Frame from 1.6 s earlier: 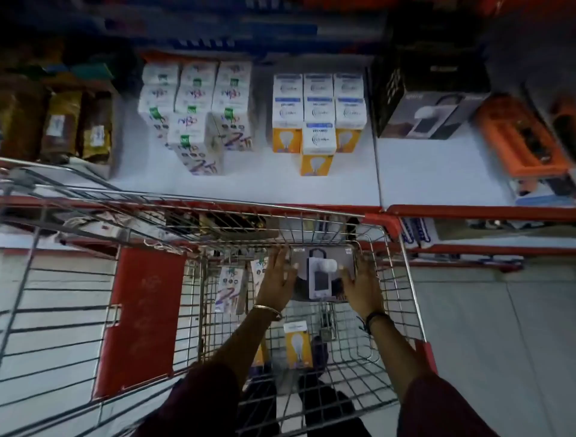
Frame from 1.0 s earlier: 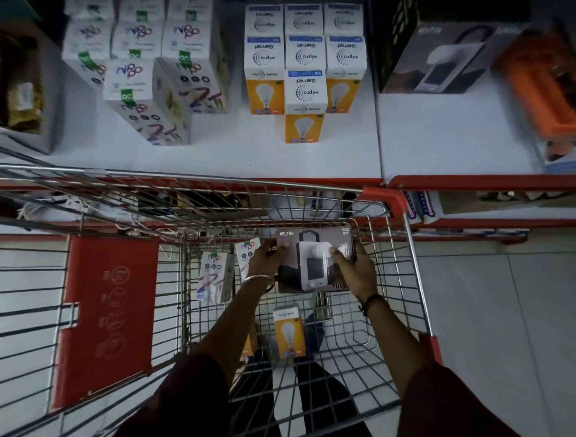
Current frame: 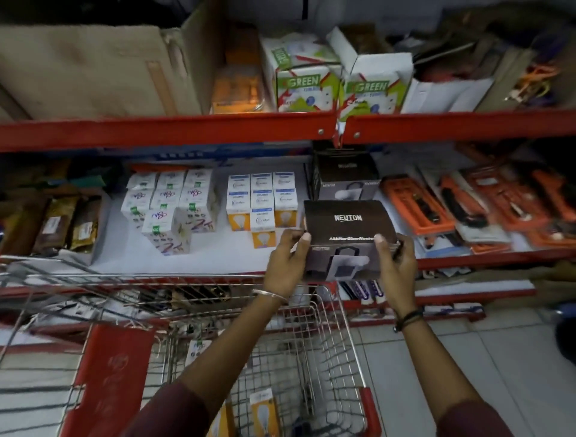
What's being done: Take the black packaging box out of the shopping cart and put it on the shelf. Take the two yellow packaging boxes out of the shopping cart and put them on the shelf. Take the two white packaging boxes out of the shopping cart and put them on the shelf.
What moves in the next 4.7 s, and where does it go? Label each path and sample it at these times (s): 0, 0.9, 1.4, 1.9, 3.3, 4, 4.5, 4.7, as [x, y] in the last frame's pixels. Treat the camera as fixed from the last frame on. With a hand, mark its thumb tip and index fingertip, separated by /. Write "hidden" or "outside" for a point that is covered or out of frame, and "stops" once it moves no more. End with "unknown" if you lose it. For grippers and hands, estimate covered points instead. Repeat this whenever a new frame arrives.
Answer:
black Neuton box: [348, 239] [364, 225] stops
yellow light bulb box: [221, 421] [221, 421] [221, 421] [221, 419] [227, 227] [234, 235] stops
yellow light bulb box: [264, 413] [264, 413] [264, 413] [259, 412] [293, 227] stops
left hand: [310, 234]/[310, 236] [314, 235]/[313, 227] [233, 377]/[223, 371] [228, 405]/[214, 390] [240, 242]/[226, 227] [205, 296]/[192, 293] [205, 349]/[194, 332] [211, 352]/[199, 335]
right hand: [375, 237]/[384, 234] [376, 236]/[398, 232] [260, 378]/[275, 359] [251, 408]/[266, 382] [282, 238]/[302, 226] [253, 303]/[270, 282] [213, 351]/[232, 317] [216, 350]/[232, 320]

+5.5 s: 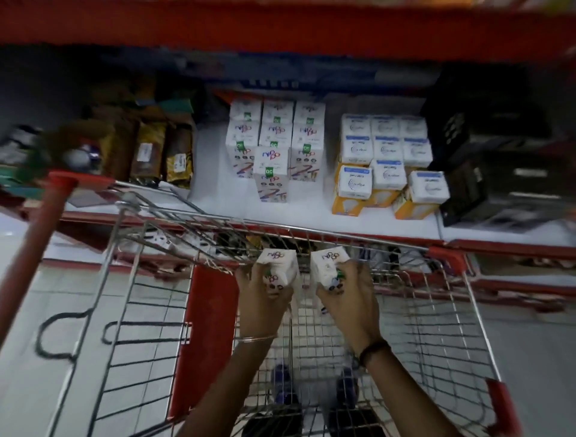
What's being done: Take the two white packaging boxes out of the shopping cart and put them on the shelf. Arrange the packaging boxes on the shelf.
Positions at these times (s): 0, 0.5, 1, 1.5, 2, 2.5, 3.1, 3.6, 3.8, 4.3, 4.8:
yellow light bulb box: [352, 189] [352, 189] [352, 189] [352, 189] [352, 189] [352, 189] [352, 189] [353, 187] [353, 182] [353, 179] [361, 179]
yellow light bulb box: [421, 195] [421, 195] [421, 195] [421, 195] [421, 195] [421, 195] [421, 195] [422, 192] [420, 185] [414, 181] [424, 180]
white Nippo box: [277, 270] [217, 173] [226, 171] [228, 170] [235, 172] stops
white Nippo box: [329, 269] [334, 180] [308, 175] [305, 180] [307, 179] [307, 173] stops
left hand: [291, 288]/[271, 262] [243, 190]/[209, 174] [244, 185]/[216, 171] [256, 174]/[205, 166] [234, 167]/[228, 179] [236, 164]/[232, 178] [272, 188]/[276, 196] [352, 187]/[343, 191] [352, 180]/[345, 185] [352, 174]/[347, 180] [478, 179]/[469, 158]
right hand: [317, 287]/[335, 268] [311, 200]/[344, 178] [293, 192]/[316, 177] [276, 190]/[331, 185] [308, 173]/[312, 192] [305, 168]/[309, 188] [374, 211]/[368, 210] [430, 182]/[416, 195] [426, 179]/[419, 190] [420, 178]/[412, 188] [528, 197]/[536, 175]

